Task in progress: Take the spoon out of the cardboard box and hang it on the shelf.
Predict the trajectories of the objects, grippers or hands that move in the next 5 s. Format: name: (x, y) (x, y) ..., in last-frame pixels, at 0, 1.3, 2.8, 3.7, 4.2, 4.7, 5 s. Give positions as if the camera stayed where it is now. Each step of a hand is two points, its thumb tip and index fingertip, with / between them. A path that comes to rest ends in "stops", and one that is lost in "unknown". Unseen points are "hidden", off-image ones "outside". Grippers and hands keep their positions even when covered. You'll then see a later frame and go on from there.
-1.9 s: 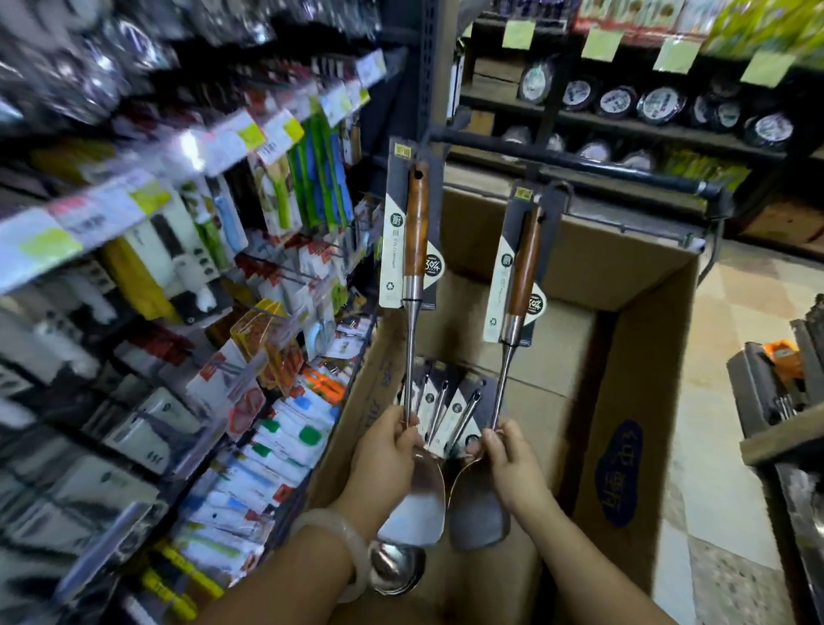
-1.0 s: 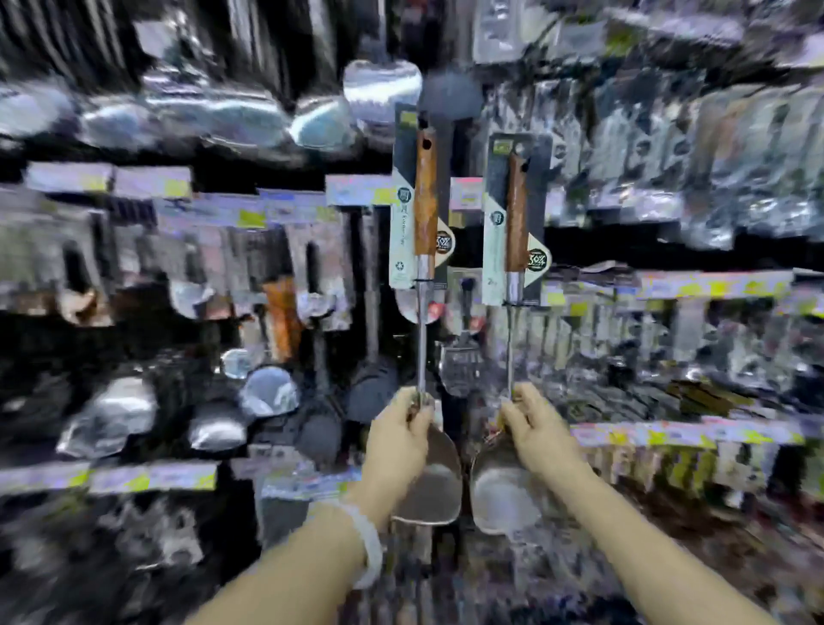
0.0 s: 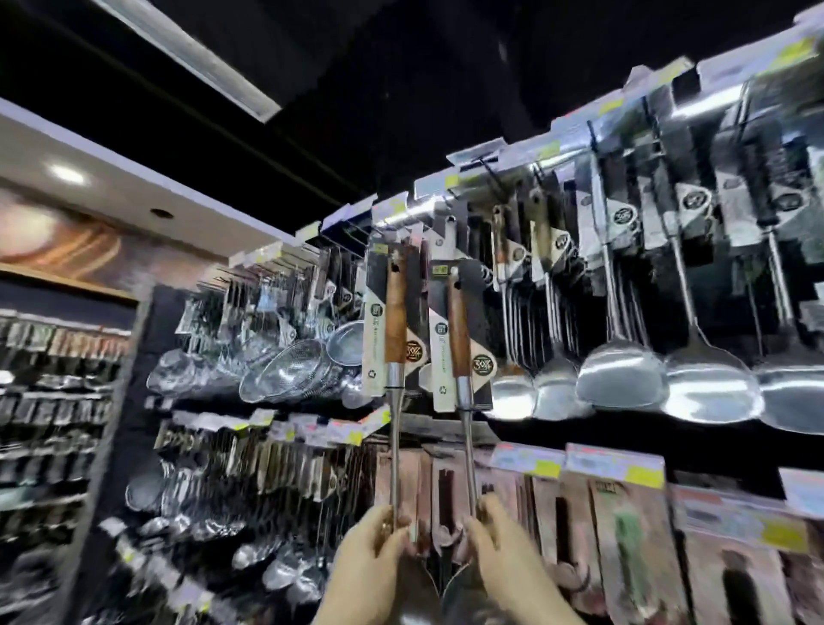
wooden-handled steel spatula: (394, 451) (417, 329) (481, 298) (488, 306) (494, 309) stops
wooden-handled steel spatula: (469, 457) (492, 302) hidden hidden hidden hidden hidden
left hand: (406, 532)/(415, 523) (428, 357)/(430, 358) (486, 335)/(500, 325) (503, 344)/(511, 340) (508, 348)/(517, 335) (510, 355)/(515, 342) (508, 379)/(510, 362)
right hand: (458, 514)/(446, 500) (495, 320)/(492, 329) (463, 307)/(467, 289) (470, 322)/(479, 312) (469, 324)/(484, 320) (474, 333)/(487, 323) (493, 382)/(492, 329)

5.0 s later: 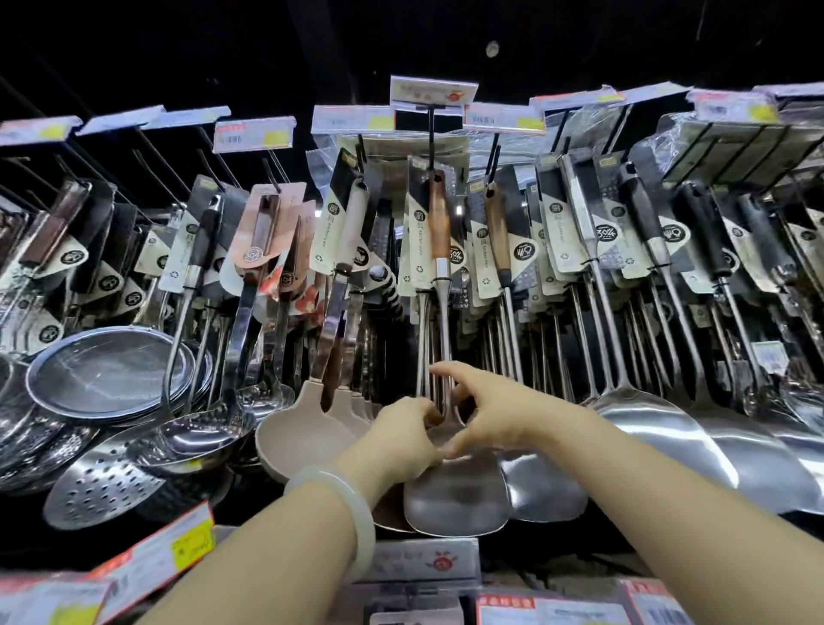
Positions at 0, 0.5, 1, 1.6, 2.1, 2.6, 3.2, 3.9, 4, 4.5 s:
left hand: (445, 448)/(441, 418) (434, 449)/(432, 416) (445, 433)/(442, 422) (431, 443)/(434, 401) outside/(763, 571) unknown
right hand: (435, 454)/(422, 361) (440, 476)/(413, 383) (435, 462)/(425, 357) (451, 475)/(465, 369) outside/(790, 526) unknown

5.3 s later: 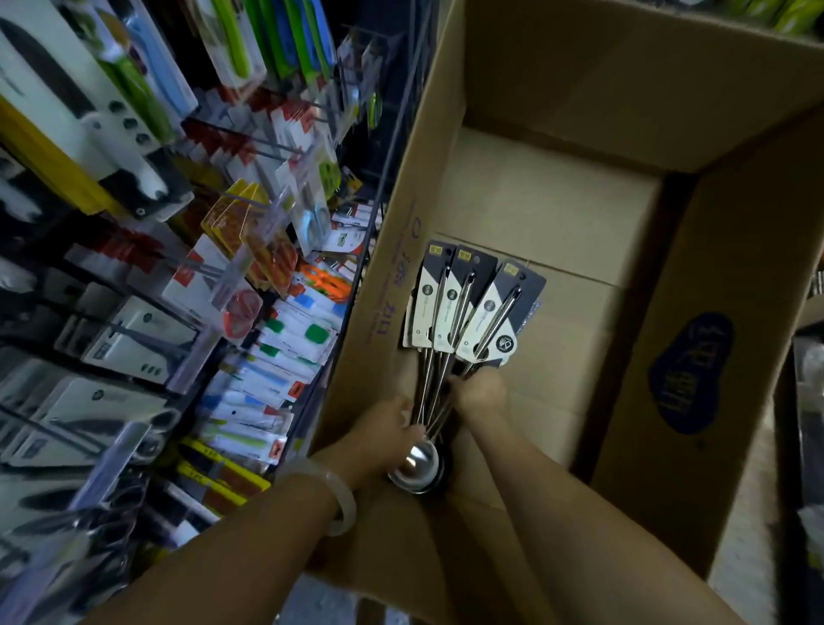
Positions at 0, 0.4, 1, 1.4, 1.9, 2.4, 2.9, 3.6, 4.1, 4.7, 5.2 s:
steel ladle with card label: (469, 371) (476, 347) (421, 333) (424, 338) (437, 282) (193, 295) hidden hidden hidden hidden hidden
steel ladle with card label: hidden hidden (467, 380) (470, 384) (526, 324) (414, 265) hidden hidden hidden hidden hidden
left hand: (419, 422)/(410, 404) (436, 407)/(431, 381) (411, 387)/(419, 392) (408, 393)/(420, 397) (425, 358)/(439, 366) (257, 428)/(282, 451) unknown
right hand: (452, 372)/(462, 381) (457, 352)/(473, 368) (451, 410)/(456, 412) (459, 409)/(459, 411) (510, 367)/(506, 346) (406, 352)/(383, 335) unknown

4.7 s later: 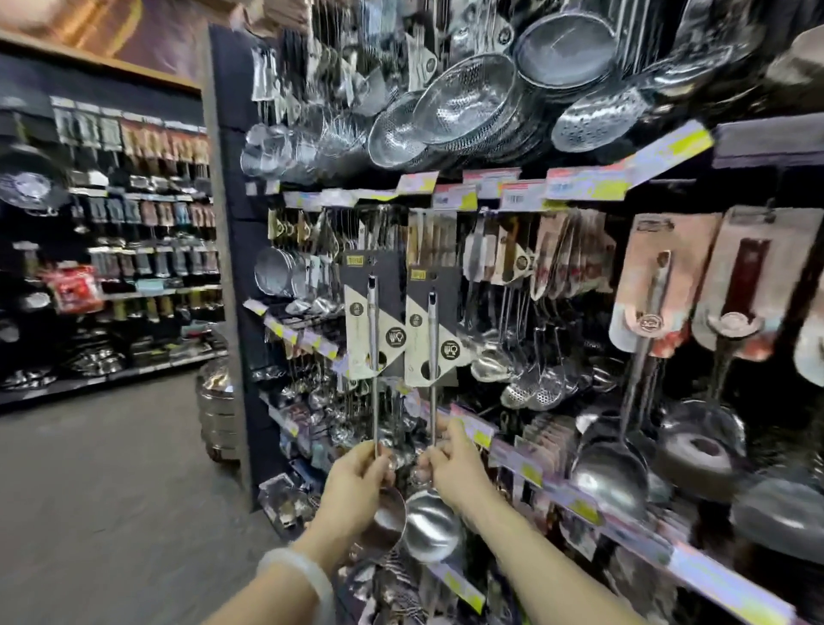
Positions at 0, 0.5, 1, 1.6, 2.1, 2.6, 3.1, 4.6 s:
steel ladle with card label: (376, 410) (360, 336) (406, 345) (398, 333) (332, 306) (317, 295) (319, 293) (340, 292)
steel ladle with card label: (434, 419) (402, 364) (447, 371) (438, 366) (374, 328) (370, 297) (373, 295) hidden
left hand: (384, 454)/(390, 468) (364, 368)/(363, 377) (414, 387)/(411, 385) (407, 373)/(405, 372) (348, 339)/(341, 338) (330, 325)/(327, 324) (329, 326)/(327, 324) (354, 328)/(347, 323)
right hand: (430, 451)/(425, 420) (399, 383)/(389, 369) (446, 392)/(432, 375) (432, 389)/(421, 372) (372, 350)/(359, 334) (366, 311)/(365, 299) (369, 311)/(366, 299) (350, 281)/(355, 274)

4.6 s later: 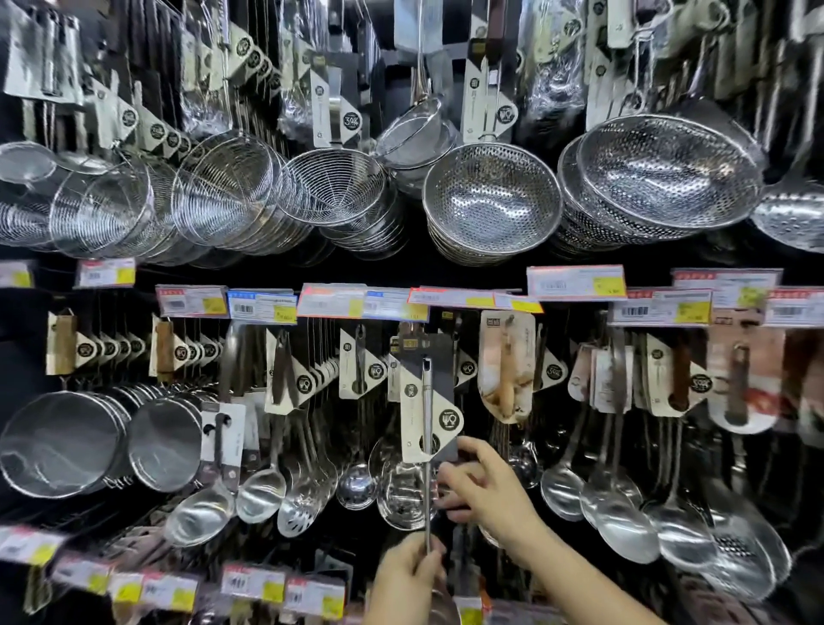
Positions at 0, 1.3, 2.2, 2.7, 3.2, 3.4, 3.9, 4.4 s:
steel ladle with card label: (427, 496) (463, 443) (459, 415) hidden hidden hidden hidden hidden
left hand: (436, 552)/(450, 557) (473, 493)/(489, 488) (589, 487)/(589, 455) outside unknown
right hand: (439, 465)/(441, 447) (473, 409)/(472, 404) (596, 525)/(589, 513) outside unknown

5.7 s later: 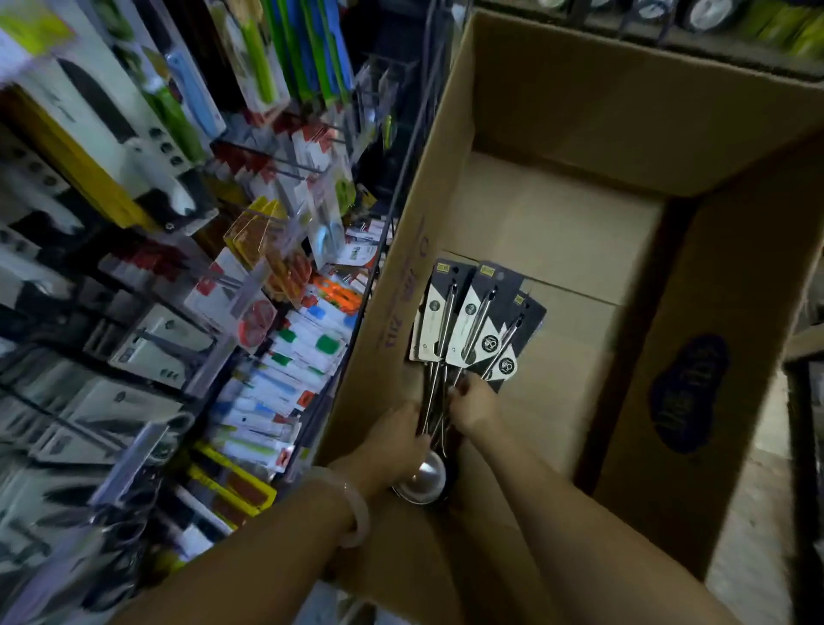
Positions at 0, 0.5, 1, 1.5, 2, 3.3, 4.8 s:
steel ladle with card label: (457, 380) (394, 312) (390, 324) (386, 317) outside hidden hidden
steel ladle with card label: (435, 376) (435, 376) (436, 378) (477, 348) (64, 291) hidden hidden
left hand: (427, 430)/(418, 399) (400, 368)/(414, 365) (390, 382)/(403, 380) (391, 376)/(406, 375) outside unknown
right hand: (452, 387)/(454, 391) (409, 301)/(414, 314) (420, 394)/(428, 394) (469, 357)/(469, 366) (86, 355)/(83, 421) unknown

